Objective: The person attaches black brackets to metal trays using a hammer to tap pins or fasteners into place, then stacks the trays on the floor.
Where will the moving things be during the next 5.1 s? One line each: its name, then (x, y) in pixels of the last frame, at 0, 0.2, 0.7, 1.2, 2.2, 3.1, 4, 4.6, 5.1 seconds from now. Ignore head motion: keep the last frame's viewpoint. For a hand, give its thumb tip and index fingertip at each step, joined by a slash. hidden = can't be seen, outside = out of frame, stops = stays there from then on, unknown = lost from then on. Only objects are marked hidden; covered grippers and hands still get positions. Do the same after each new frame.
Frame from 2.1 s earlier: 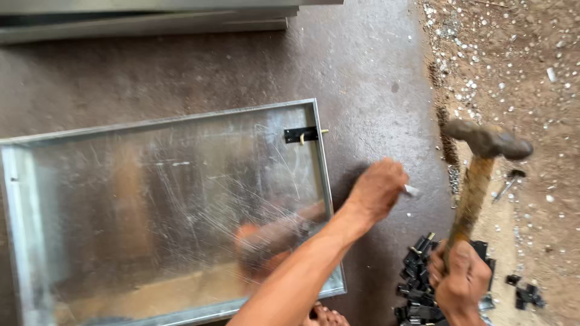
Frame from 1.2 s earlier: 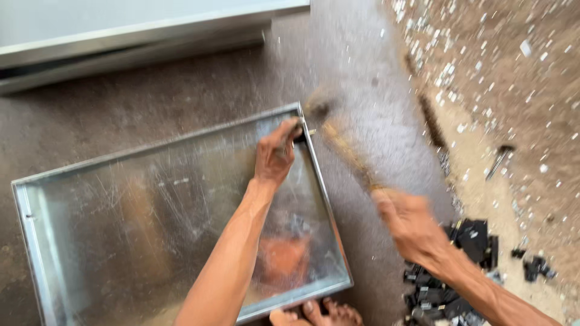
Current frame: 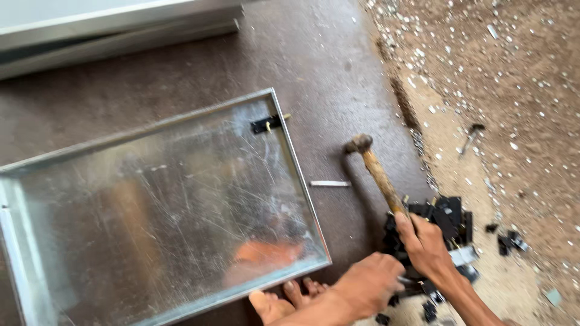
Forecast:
wooden-handled hammer: (381, 179) (371, 194) (374, 195) (318, 133) (399, 209) (399, 209) (399, 209) (398, 180) (329, 153)
scratched shiny metal tray: (159, 222) (159, 222) (159, 222) (159, 222) (159, 222) (152, 224) (147, 233) (159, 217) (178, 212)
black bracket with brass pin: (267, 124) (267, 124) (267, 124) (267, 124) (278, 116) (246, 119) (246, 119) (246, 119) (275, 113)
short dark metal cylinder: hidden (290, 172) (275, 102) (268, 105) (347, 24) stops
left hand: (404, 288)/(398, 277) (307, 174)/(306, 177) (276, 112)/(275, 96) (268, 108)/(266, 92) (275, 125)/(273, 116) (233, 296)/(228, 294) (228, 296)/(225, 298) (237, 228)/(230, 223) (268, 117)/(247, 91)
right hand: (400, 214)/(403, 233) (396, 231)/(397, 241) (393, 233)/(393, 250) (343, 174)/(358, 197) (410, 136)/(411, 130) (411, 131)/(412, 131) (345, 214)/(338, 198) (411, 223)/(429, 222) (341, 193)/(347, 208)

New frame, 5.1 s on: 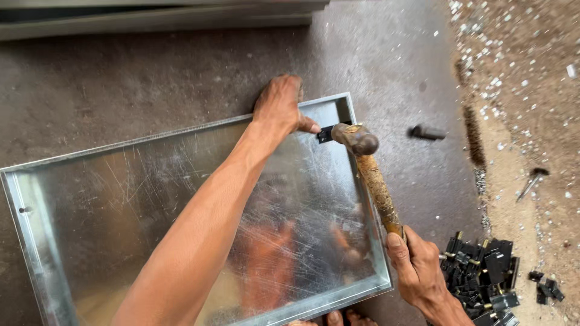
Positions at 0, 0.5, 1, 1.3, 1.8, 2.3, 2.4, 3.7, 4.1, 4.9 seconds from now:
wooden-handled hammer: (376, 186) (375, 188) (396, 186) (371, 181) (359, 188) (484, 153) (481, 189) (408, 207) (416, 198) (416, 198)
scratched shiny metal tray: (199, 231) (198, 229) (200, 230) (201, 222) (199, 223) (207, 223) (204, 226) (197, 216) (327, 173) (168, 186)
black bracket with brass pin: (328, 134) (329, 135) (333, 138) (328, 133) (327, 135) (335, 134) (333, 137) outside stops
left hand: (315, 135)/(295, 100) (317, 138)/(291, 111) (315, 140)/(291, 113) (316, 136)/(288, 79) (318, 139)/(289, 79) (317, 137)/(293, 86) (317, 138)/(292, 88) (293, 282)/(276, 277) (517, 305)/(432, 180) (176, 271)/(183, 274)
right hand: (391, 237)/(391, 252) (394, 234)/(396, 255) (407, 242)/(402, 262) (390, 234)/(389, 255) (384, 244)/(384, 261) (432, 230)/(410, 241) (440, 245)/(413, 249) (444, 269)/(449, 262) (347, 250)/(361, 221) (286, 273)/(273, 262)

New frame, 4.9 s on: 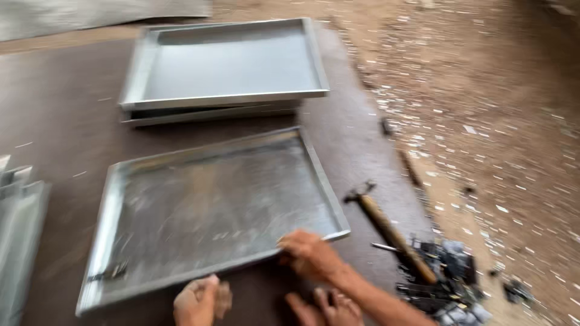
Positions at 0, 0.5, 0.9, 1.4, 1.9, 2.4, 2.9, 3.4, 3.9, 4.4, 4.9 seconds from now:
wooden-handled hammer: (388, 231) (388, 231) (388, 231) (388, 231) (388, 231) (388, 231) (388, 231) (366, 212) (336, 224) (394, 217) (401, 247)
scratched shiny metal tray: (216, 213) (196, 192) (196, 187) (196, 187) (196, 187) (178, 198) (184, 202) stops
black bracket with brass pin: hidden (437, 240) (352, 231) (286, 210) (290, 211) (292, 210) (301, 205) (302, 206) (301, 208) (309, 199) (309, 199)
thin steel punch: (384, 247) (384, 247) (384, 247) (384, 247) (384, 247) (384, 247) (384, 247) (384, 247) (384, 247) (384, 247) (302, 183)
left hand: (216, 276)/(219, 283) (276, 251)/(272, 244) (350, 237)/(346, 228) (277, 218)/(280, 203) (285, 218)/(283, 209) (285, 219)/(283, 210) (294, 213)/(292, 204) (297, 212)/(292, 209) (297, 213)/(292, 209) (333, 237)/(341, 221) (304, 187)/(304, 181)
right hand: (289, 257)/(280, 246) (428, 241)/(440, 227) (386, 233)/(383, 224) (421, 189)/(424, 189) (318, 209)/(314, 205) (303, 221)/(307, 219) (340, 216)/(347, 205) (378, 247)/(382, 255) (350, 249)/(355, 265) (394, 255)/(391, 273) (411, 284)/(408, 306)

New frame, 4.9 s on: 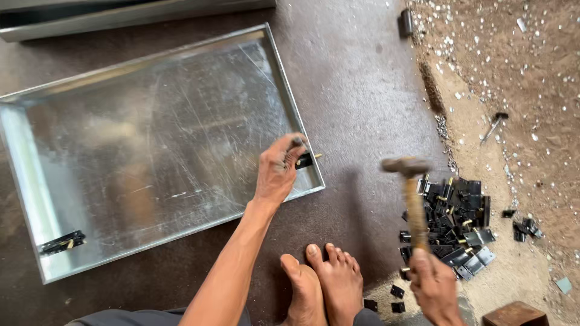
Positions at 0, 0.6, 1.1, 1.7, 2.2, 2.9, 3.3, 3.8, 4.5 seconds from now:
wooden-handled hammer: (415, 208) (353, 181) (389, 192) (378, 222) (396, 212) (345, 177) (474, 197) (393, 204) (400, 188)
thin steel punch: (296, 143) (306, 149) (324, 134) (363, 189) stops
short dark metal cylinder: (406, 23) (406, 23) (406, 23) (394, 24) (307, 121) (310, 147) (311, 142) (356, 215) (356, 215)
left hand: (300, 143)/(300, 135) (302, 159)/(309, 147) (310, 144)/(313, 136) (396, 39)/(385, 33) (312, 128)/(316, 111) (299, 149)/(309, 136) (301, 147)/(310, 134) (296, 167)/(292, 154) (283, 199)/(273, 193)
right hand: (421, 254)/(414, 275) (378, 221)/(384, 237) (408, 233)/(415, 244) (418, 243)/(415, 243) (404, 251)/(404, 259) (366, 216)/(371, 229) (389, 221)/(388, 229) (425, 230)/(429, 227) (399, 181)/(403, 173)

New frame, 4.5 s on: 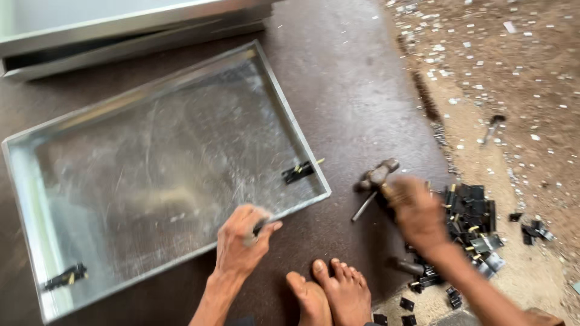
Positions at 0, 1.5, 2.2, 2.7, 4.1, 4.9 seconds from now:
wooden-handled hammer: (395, 201) (334, 218) (338, 219) (337, 213) (353, 199) (349, 181)
scratched shiny metal tray: (163, 177) (159, 179) (161, 182) (157, 182) (141, 194) (141, 194)
black bracket with brass pin: (298, 172) (298, 172) (298, 172) (298, 172) (301, 178) (287, 167)
left hand: (277, 223)/(267, 218) (278, 227)/(274, 224) (280, 227)/(275, 223) (277, 228)/(273, 223) (281, 179)/(273, 171) (279, 170)/(261, 165)
right hand: (394, 194)/(397, 185) (357, 257)/(368, 274) (364, 262)/(367, 276) (364, 260)/(369, 276) (377, 259)/(372, 264) (361, 218)/(369, 197)

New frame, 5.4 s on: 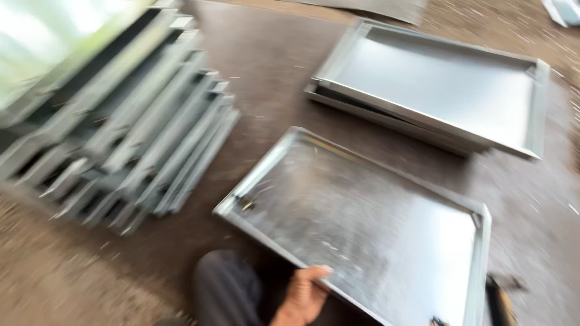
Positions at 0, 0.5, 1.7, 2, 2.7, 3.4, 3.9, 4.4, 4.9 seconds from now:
scratched shiny metal tray: (362, 235) (157, 44) (26, 16) hidden hidden hidden hidden hidden hidden
matte grey metal tray: (435, 86) (435, 86) (415, 80) (438, 76) (357, 206) (355, 214) stops
black bracket with brass pin: hidden hidden hidden hidden hidden outside (420, 244) (430, 220) (433, 219)
left hand: (324, 267)/(328, 263) (156, 113)/(169, 115) (33, 65)/(23, 78) (122, 118)/(116, 116) (383, 292)/(369, 274) (405, 315)/(393, 304) (412, 247)/(415, 238) (422, 218)/(429, 209) (427, 224)/(428, 215)
right hand: (408, 286)/(411, 280) (313, 138)/(302, 115) (379, 135)/(385, 140) (420, 127)/(421, 107) outside outside (577, 324)/outside (529, 285)/(527, 281) (458, 224)/(462, 213)

